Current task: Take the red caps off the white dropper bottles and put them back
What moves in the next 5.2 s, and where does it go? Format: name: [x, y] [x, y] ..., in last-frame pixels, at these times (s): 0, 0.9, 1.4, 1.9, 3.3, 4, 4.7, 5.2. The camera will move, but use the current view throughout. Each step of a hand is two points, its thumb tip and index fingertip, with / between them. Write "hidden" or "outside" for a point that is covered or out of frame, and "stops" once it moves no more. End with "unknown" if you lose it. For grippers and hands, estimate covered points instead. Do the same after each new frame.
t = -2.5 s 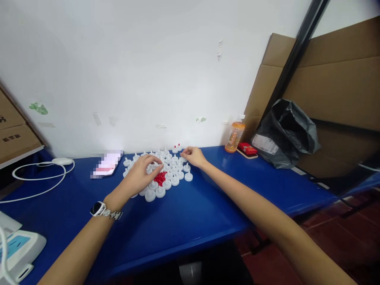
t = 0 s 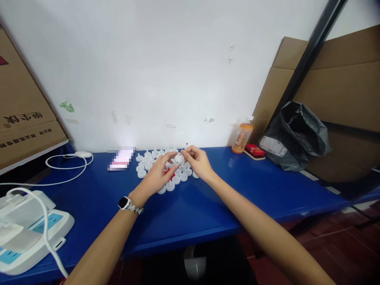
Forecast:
white dropper nozzle top: [179, 158] [188, 152] hidden hidden hidden hidden hidden hidden
white dropper nozzle top: hidden hidden hidden hidden [176, 156] [149, 147] [175, 145] [180, 151]
left hand: [178, 165]/[178, 154] [178, 159]/[179, 159] [177, 162]/[177, 162] [179, 162]/[179, 163] [177, 161]/[179, 153] [152, 149]/[149, 144] [168, 159]/[167, 154] [163, 167]/[161, 169]
right hand: [184, 151]/[184, 156] [187, 150]/[188, 150] [195, 153]/[198, 155] [193, 148]/[194, 151] [179, 151]/[182, 162] [175, 160]/[178, 166] [178, 144]/[179, 145] [181, 149]/[180, 149]

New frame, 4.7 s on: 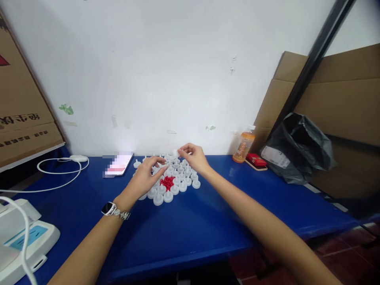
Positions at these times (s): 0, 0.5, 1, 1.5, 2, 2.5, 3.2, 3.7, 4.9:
left hand: [168, 168]/[168, 163] [162, 177]/[160, 178] [160, 178]/[160, 181] [159, 177]/[158, 176] [159, 175]/[158, 177] [156, 176]/[154, 178] [155, 176]/[154, 178] [155, 177]/[155, 179] [161, 173]/[158, 172]
right hand: [179, 152]/[180, 153] [181, 156]/[180, 156] [164, 170]/[163, 170] [163, 174]/[162, 174] [160, 176]/[160, 174] [160, 173]/[159, 172] [160, 171]/[159, 172] [161, 171]/[161, 172] [172, 169]/[172, 170]

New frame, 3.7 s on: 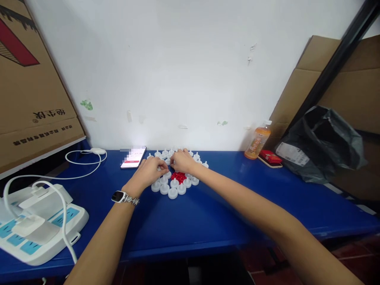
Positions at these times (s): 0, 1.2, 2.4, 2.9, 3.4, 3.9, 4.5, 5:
white dropper nozzle top: hidden hidden hidden hidden [172, 175] [165, 176] [175, 181] [176, 184]
left hand: [168, 170]/[167, 172] [174, 166]/[171, 165] [177, 175]/[174, 177] [185, 189]/[192, 175] [175, 178]/[181, 166] [172, 177]/[174, 174] [181, 179]/[176, 185] [180, 183]/[178, 183]
right hand: [173, 165]/[173, 166] [185, 162]/[183, 164] [190, 189]/[188, 182] [183, 179]/[184, 183] [185, 179]/[184, 185] [181, 194]/[183, 193] [185, 171]/[186, 178] [182, 174]/[182, 181]

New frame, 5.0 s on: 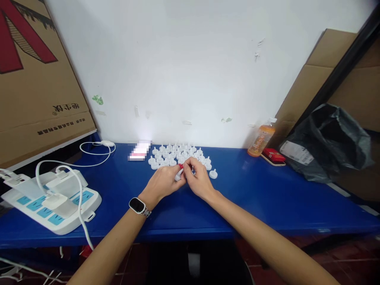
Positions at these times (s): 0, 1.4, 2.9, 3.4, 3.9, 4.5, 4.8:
white dropper nozzle top: hidden [192, 156] [183, 161] [178, 162] [181, 164] [185, 166] [184, 163]
left hand: [183, 174]/[181, 175] [187, 161]/[185, 157] [182, 166]/[183, 162] [178, 163]/[179, 163] [182, 167]/[182, 164] [185, 169]/[183, 167] [185, 168]/[185, 165]
right hand: [185, 166]/[185, 172] [207, 165]/[210, 171] [188, 165]/[187, 166] [183, 177]/[185, 178] [184, 154]/[185, 156] [184, 157]/[184, 159] [185, 155]/[185, 160]

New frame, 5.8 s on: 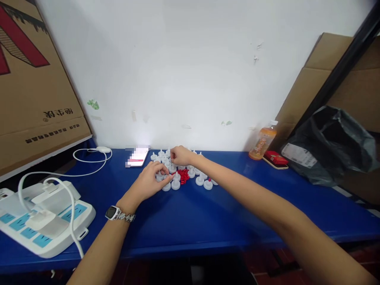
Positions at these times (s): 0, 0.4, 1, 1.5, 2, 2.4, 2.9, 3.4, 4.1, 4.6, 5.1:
white dropper nozzle top: hidden hidden [168, 180] [173, 172] [175, 174] [176, 173] [176, 174] [178, 175] [173, 162] hidden hidden
left hand: [174, 176]/[169, 176] [172, 181]/[169, 179] [177, 179]/[176, 181] [173, 167]/[175, 169] [182, 173]/[180, 177] [182, 174]/[178, 175] [185, 174]/[182, 170] [185, 178]/[181, 164] [166, 160]/[166, 162] [166, 163]/[166, 165] [166, 164]/[166, 166]
right hand: [175, 161]/[173, 162] [173, 159]/[172, 157] [186, 176]/[185, 177] [183, 183]/[184, 184] [183, 167]/[182, 169] [185, 168]/[184, 169] [181, 166]/[186, 169] [181, 169]/[186, 172] [178, 160]/[176, 161] [174, 157]/[171, 158] [175, 155]/[173, 155]

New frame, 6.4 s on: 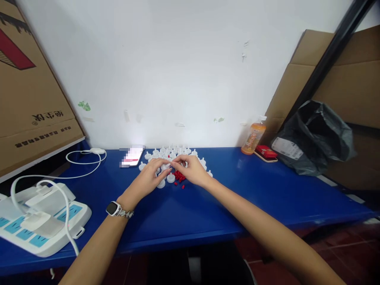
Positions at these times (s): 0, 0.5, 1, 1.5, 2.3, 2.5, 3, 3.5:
white dropper nozzle top: [166, 168] [167, 167] [166, 166] [166, 168] [173, 157] [170, 165] hidden hidden
left hand: [171, 170]/[171, 163] [170, 169]/[171, 165] [170, 170]/[168, 165] [170, 170]/[169, 166] [161, 162]/[159, 153] [154, 160]/[156, 160] [160, 163]/[161, 164] [169, 170]/[168, 159]
right hand: [173, 164]/[173, 166] [184, 189]/[185, 188] [171, 161]/[175, 159] [169, 161]/[173, 162] [174, 155]/[176, 154] [172, 163]/[171, 163] [173, 161]/[172, 160] [171, 157]/[170, 159]

